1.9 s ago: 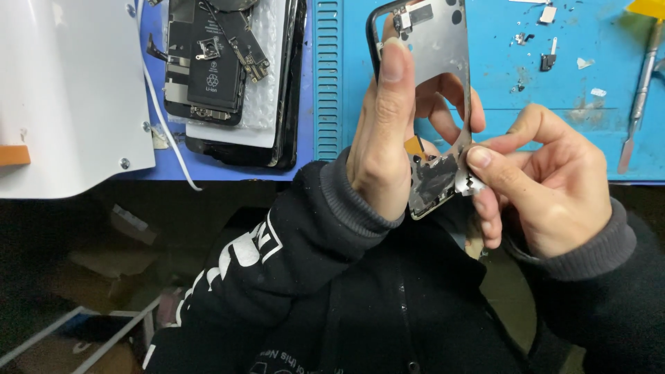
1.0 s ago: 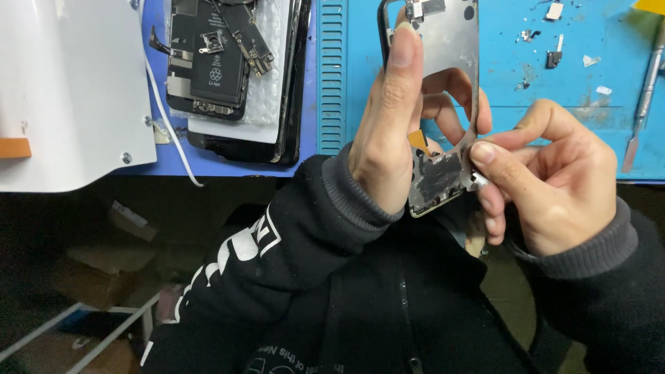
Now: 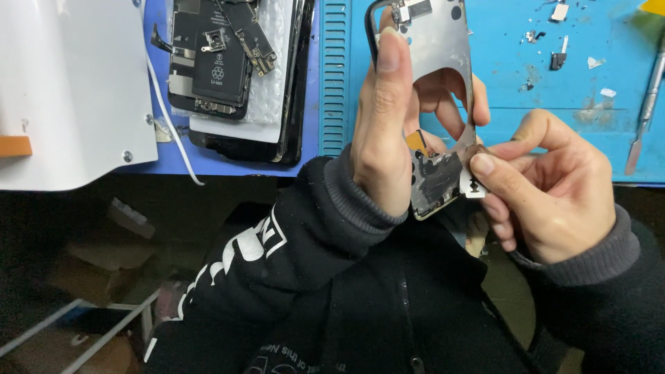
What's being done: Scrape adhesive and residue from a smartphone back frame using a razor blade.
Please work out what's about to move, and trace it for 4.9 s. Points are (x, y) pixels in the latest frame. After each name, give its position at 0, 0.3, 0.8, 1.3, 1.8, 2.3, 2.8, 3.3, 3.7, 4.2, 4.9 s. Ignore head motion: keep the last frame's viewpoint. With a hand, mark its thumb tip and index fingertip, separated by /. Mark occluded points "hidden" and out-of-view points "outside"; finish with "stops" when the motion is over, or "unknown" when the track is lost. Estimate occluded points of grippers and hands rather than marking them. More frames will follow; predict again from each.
metal smartphone back frame: (436, 104) (425, 99) (414, 89) (422, 88) (437, 94) (428, 92) (422, 81) (425, 75) (437, 79) (497, 190) (474, 148)
double-edge razor blade: (474, 173) (494, 160) (519, 180) (530, 184) (490, 148) (494, 194) (497, 204) (497, 176) (512, 172) (595, 136) (569, 136)
left hand: (377, 50)/(471, 68) (350, 47)/(470, 68) (318, 45)/(452, 71) (330, 44)/(462, 93) (366, 50)/(477, 56) (354, 49)/(471, 64) (348, 28)/(467, 78) (420, 66)/(469, 64) (458, 80)/(480, 52) (445, 50)/(540, 87) (415, 44)/(515, 37)
right hand: (480, 163)/(501, 167) (502, 150)/(520, 148) (549, 170)/(543, 159) (552, 172)/(556, 164) (500, 133)/(524, 129) (486, 210)/(494, 190) (512, 197)/(513, 192) (507, 174)/(512, 177) (523, 165)/(531, 158) (631, 112)/(654, 88) (603, 128)/(602, 130)

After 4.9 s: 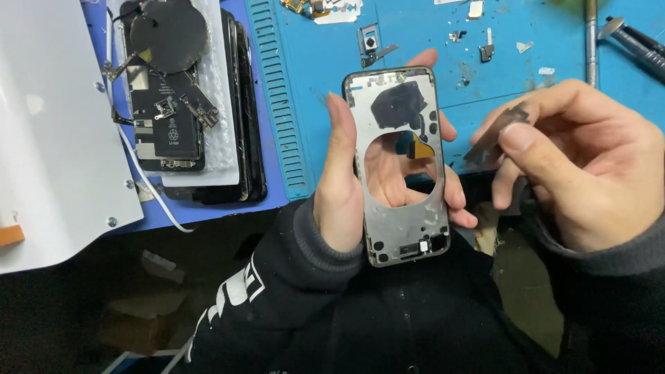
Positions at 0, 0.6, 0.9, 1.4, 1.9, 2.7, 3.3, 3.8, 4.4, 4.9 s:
metal smartphone back frame: (399, 166) (401, 170) (406, 170) (412, 169) (420, 167) (419, 174) (421, 174) (420, 184) stops
double-edge razor blade: (496, 136) (467, 142) (459, 144) (458, 153) (457, 161) (463, 162) (456, 160) (462, 163) (460, 165) (468, 165)
left hand: (315, 96)/(417, 64) (321, 79)/(433, 71) (331, 82)/(428, 71) (348, 97)/(423, 72) (372, 136)/(416, 90) (373, 116)/(424, 85) (367, 131)/(423, 92) (365, 105)/(437, 85) (374, 108)/(439, 89) (382, 117)/(446, 95)
right hand: (520, 125)/(523, 125) (478, 129)/(497, 115) (476, 130)/(494, 116) (472, 138)/(493, 135) (476, 151)/(486, 151) (482, 151)/(492, 153) (476, 146)/(493, 148) (480, 143)/(492, 148) (473, 151)/(485, 127) (486, 139)/(481, 134)

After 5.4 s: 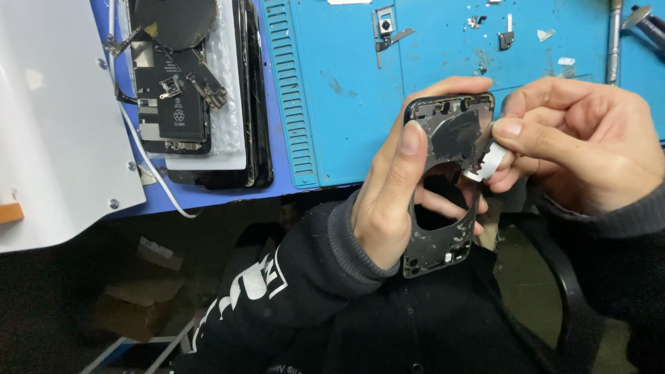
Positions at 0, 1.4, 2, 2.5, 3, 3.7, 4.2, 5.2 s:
left hand: (409, 106)/(472, 82) (413, 106)/(477, 79) (426, 107)/(484, 82) (414, 98)/(486, 81) (421, 106)/(483, 77) (421, 103)/(488, 84) (421, 102)/(493, 86) (395, 102)/(470, 82)
right hand: (511, 125)/(504, 122) (499, 125)/(502, 139) (504, 121)/(505, 130) (509, 119)/(506, 128) (507, 122)/(503, 138) (504, 122)/(498, 127) (508, 122)/(500, 130) (512, 135)/(499, 159)

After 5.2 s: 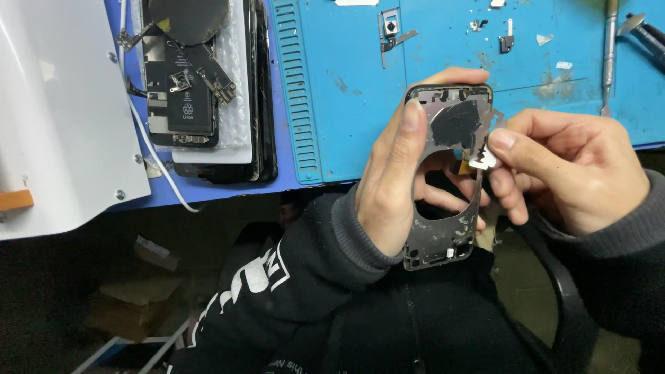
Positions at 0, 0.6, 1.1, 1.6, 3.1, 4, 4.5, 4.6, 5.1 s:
double-edge razor blade: (486, 144) (482, 150) (477, 152) (476, 154) (468, 153) (466, 151) (474, 150) (472, 149) (467, 149)
left hand: (401, 98)/(470, 84) (408, 94)/(472, 80) (403, 94)/(468, 78) (403, 96)/(469, 76) (394, 81)/(473, 74) (393, 80)/(472, 69) (396, 77)/(478, 68) (393, 88)/(475, 68) (391, 84)/(471, 72)
right hand: (507, 139)/(495, 162) (501, 145)/(493, 172) (501, 146)/(493, 175) (501, 138)/(497, 127) (496, 139)/(484, 152) (488, 127)/(486, 139) (499, 114)/(496, 130) (503, 114)/(499, 133) (491, 116)/(490, 131)

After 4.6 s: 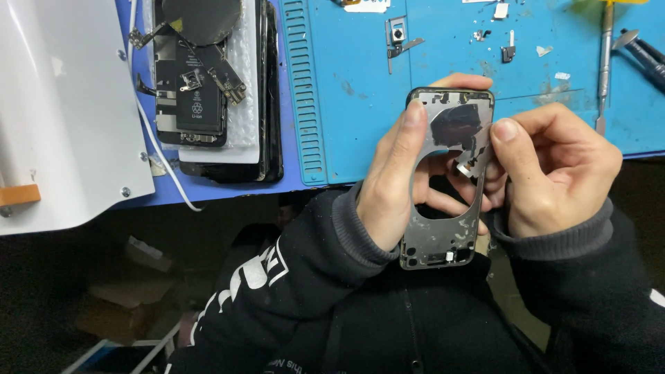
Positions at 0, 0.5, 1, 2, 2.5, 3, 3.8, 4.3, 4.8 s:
left hand: (405, 95)/(481, 80) (402, 92)/(476, 83) (406, 96)/(478, 83) (403, 95)/(478, 83) (404, 86)/(482, 82) (421, 87)/(486, 89) (415, 95)/(493, 87) (416, 98)/(491, 88) (407, 91)/(485, 83)
right hand: (506, 125)/(501, 143) (494, 127)/(493, 141) (498, 128)/(491, 145) (486, 134)/(486, 151) (498, 147)/(488, 159) (505, 136)/(494, 150) (506, 126)/(502, 146) (502, 130)/(493, 146) (496, 126)/(489, 146)

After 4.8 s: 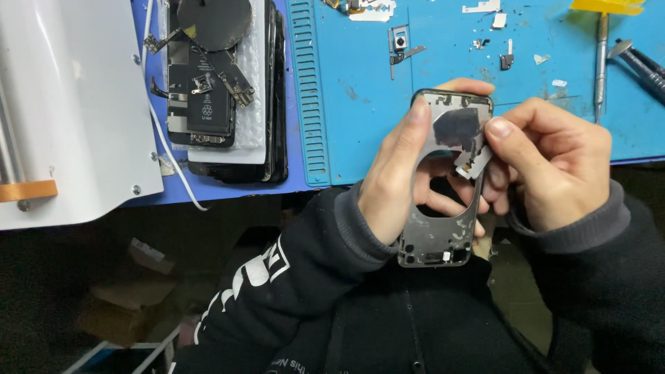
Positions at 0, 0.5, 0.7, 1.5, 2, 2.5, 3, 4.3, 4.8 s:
double-edge razor blade: (476, 157) (471, 160) (470, 160) (478, 154) (475, 160) (473, 162) (477, 168) (487, 166) (482, 164)
left hand: (408, 92)/(485, 86) (406, 89)/(484, 85) (412, 92)/(482, 85) (411, 94)/(485, 90) (414, 97)/(487, 94) (415, 97)/(487, 94) (424, 91)/(490, 97) (432, 101)/(495, 100) (423, 91)/(492, 99)
right hand: (496, 129)/(489, 149) (496, 142)/(489, 170) (493, 141)/(487, 170) (500, 132)/(488, 155) (499, 139)/(486, 163) (496, 146)/(488, 172) (504, 147)/(491, 172) (512, 142)/(502, 175) (505, 140)/(498, 172)

